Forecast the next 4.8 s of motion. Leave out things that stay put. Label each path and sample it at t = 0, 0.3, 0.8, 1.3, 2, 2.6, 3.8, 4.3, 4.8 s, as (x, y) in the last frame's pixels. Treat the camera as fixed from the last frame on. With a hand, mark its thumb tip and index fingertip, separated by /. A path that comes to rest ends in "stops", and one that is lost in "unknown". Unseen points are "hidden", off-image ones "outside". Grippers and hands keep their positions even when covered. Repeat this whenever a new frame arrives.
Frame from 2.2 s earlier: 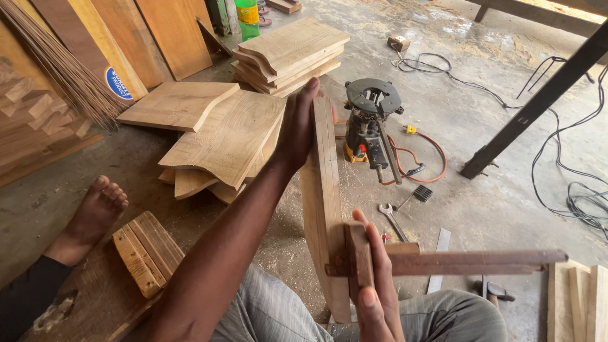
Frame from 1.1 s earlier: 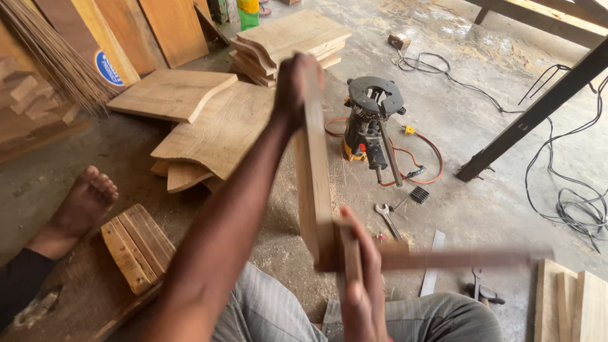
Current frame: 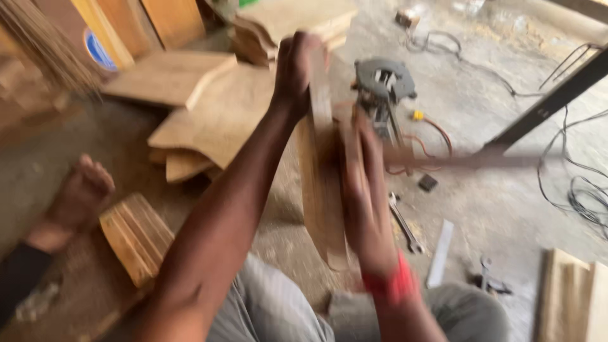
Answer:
wooden marking gauge: (413, 160) (420, 223) (448, 323) (434, 157) outside outside hidden hidden hidden
pale wooden board with a curved edge: (321, 161) (328, 169) (312, 162) (328, 174) (281, 162) (297, 189) hidden hidden hidden
pale wooden board with a curved edge: (217, 114) (217, 114) (217, 114) (217, 114) (217, 114) (217, 114) (217, 114) (231, 103) (295, 180)
left hand: (314, 37)/(309, 53) (330, 43)/(328, 64) (289, 41)/(293, 70) (319, 44)/(324, 58) (272, 56)/(287, 61) (270, 194)/(257, 164) (322, 195)/(324, 199) (234, 146)/(229, 159) (110, 161)/(104, 177)
right hand: (355, 179)/(357, 132) (366, 243)/(372, 185) (410, 324)/(407, 270) (375, 166)/(371, 113) outside/(428, 326) outside unknown

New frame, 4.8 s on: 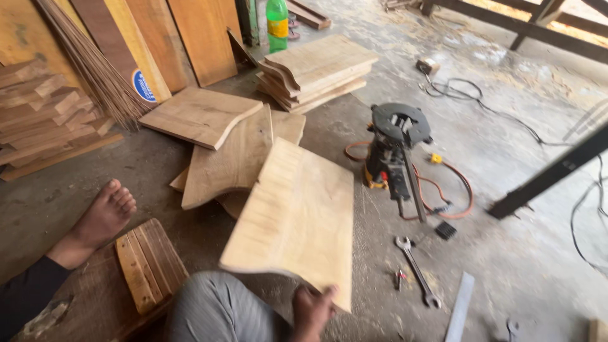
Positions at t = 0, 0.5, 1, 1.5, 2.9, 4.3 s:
wooden marking gauge: hidden (445, 329) outside outside (387, 226) (371, 186)
pale wooden board with a curved edge: (296, 219) (350, 231) (380, 257) (357, 241) (320, 212) (294, 181)
left hand: (123, 186)/(115, 201) (122, 180)/(114, 195) outside/(340, 336) (341, 141)/(351, 155) (321, 149)/(328, 154) (311, 149)/(325, 158)
right hand: (343, 315)/(342, 285) (383, 320)/(401, 291) outside/(414, 289) (386, 331)/(400, 304) (348, 235)/(351, 211) (332, 195)/(337, 172)

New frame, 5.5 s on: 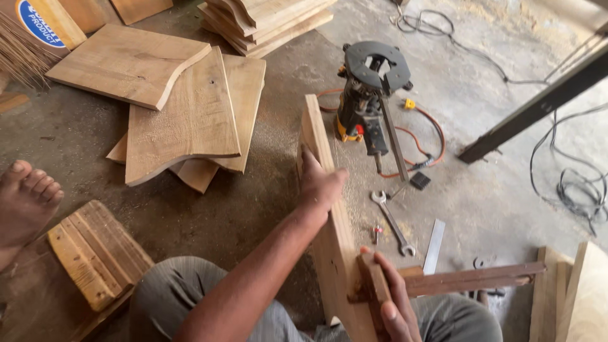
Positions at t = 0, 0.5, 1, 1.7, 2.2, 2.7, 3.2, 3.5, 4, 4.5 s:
wooden marking gauge: (427, 283) (426, 255) (427, 272) outside outside outside (489, 309) (473, 304) (493, 304) (520, 325)
pale wooden board with a curved edge: (334, 223) (336, 225) (333, 224) (335, 227) (349, 231) (358, 246) (349, 271) (334, 243) (336, 247) (347, 270)
left hand: (345, 170)/(301, 145) (339, 175)/(306, 135) (339, 173)/(304, 135) (342, 174)/(310, 133) (377, 243)/(371, 194) (363, 214)/(352, 221) (345, 115)/(361, 157) (360, 123)/(364, 131) (351, 126)/(362, 135) (365, 132)/(399, 110)
right hand: (389, 306)/(378, 260) (381, 285)/(371, 238) (377, 291)/(372, 245) outside/(392, 325) outside outside/(445, 332) outside/(410, 239) (408, 329)/(400, 235) (422, 327)/(418, 215) (436, 325)/(435, 217)

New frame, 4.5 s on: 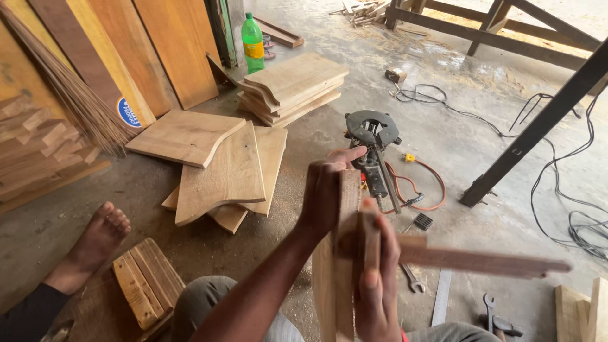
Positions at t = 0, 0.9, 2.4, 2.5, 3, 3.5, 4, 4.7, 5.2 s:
wooden marking gauge: (427, 256) (511, 236) (451, 257) (437, 246) (423, 197) (425, 205) (428, 317) (441, 333) (432, 286)
pale wooden board with a curved edge: (337, 256) (347, 272) (342, 269) (339, 266) (333, 249) (332, 251) (334, 261) (338, 261) (340, 258)
left hand: (341, 160)/(365, 148) (361, 177)/(376, 151) (353, 165)/(364, 144) (345, 161)/(358, 143) (332, 151)/(346, 157) (327, 146)/(341, 137) (331, 147)/(344, 139) (325, 143)/(336, 139) (329, 138)/(339, 143)
right hand: (374, 255)/(379, 202) (461, 246)/(477, 188) (394, 266)/(409, 205) (381, 270)/(390, 213) (368, 218)/(380, 162) (364, 226)/(373, 173) (365, 316)/(369, 267) outside/(381, 292) (376, 304)/(376, 252)

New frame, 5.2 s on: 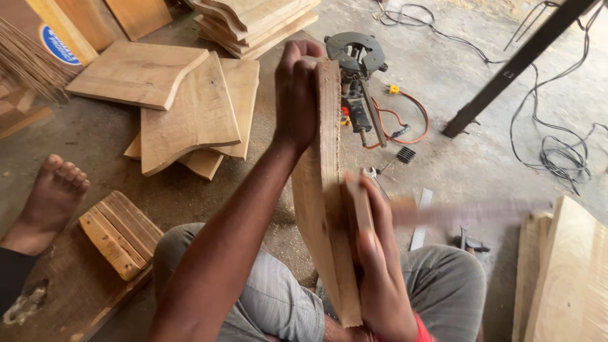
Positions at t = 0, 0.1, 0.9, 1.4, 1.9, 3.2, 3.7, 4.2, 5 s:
wooden marking gauge: (423, 215) (432, 265) (419, 243) (406, 155) (431, 264) (414, 318) (422, 286) (444, 289) (432, 267)
pale wooden board with a curved edge: (325, 195) (325, 195) (321, 188) (318, 182) (322, 177) (306, 145) (309, 137) (276, 123) (276, 192)
left hand: (308, 58)/(321, 66) (310, 62)/(323, 62) (309, 63)/(322, 64) (295, 53)/(307, 61) (310, 48)/(322, 61) (279, 25)/(291, 42) (277, 28)/(282, 18) (240, 40)/(254, 59) (230, 96)/(251, 106)
right hand: (366, 237)/(364, 186) (381, 290)/(373, 235) (363, 257)/(365, 204) (351, 168)/(354, 114) (375, 263)/(372, 205) (341, 302)/(347, 278) (385, 302)/(380, 260) (406, 273)/(407, 247) (400, 278)/(389, 241)

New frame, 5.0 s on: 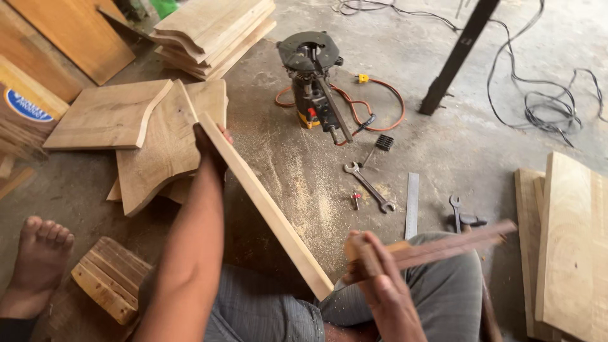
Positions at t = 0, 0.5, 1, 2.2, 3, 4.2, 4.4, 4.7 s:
wooden marking gauge: (413, 255) (378, 246) (285, 160) (258, 78) (254, 123) (354, 231) (332, 212) (350, 205)
pale wooden board with a curved edge: (261, 204) (274, 210) (279, 209) (273, 189) (267, 193) (280, 208) (278, 201) (294, 197)
left hand: (195, 120)/(218, 125) (208, 130)/(227, 136) (202, 129)/(229, 134) (207, 132)/(228, 130) (215, 131)/(211, 123) (227, 123)/(219, 127) (253, 138)/(227, 123) (270, 138)/(235, 121)
right hand: (380, 273)/(370, 235) (341, 281)/(323, 246) (252, 195)/(251, 166) (226, 88)/(227, 72) (223, 153)/(220, 131) (319, 269)/(314, 231) (279, 247)/(290, 207) (316, 233)/(313, 204)

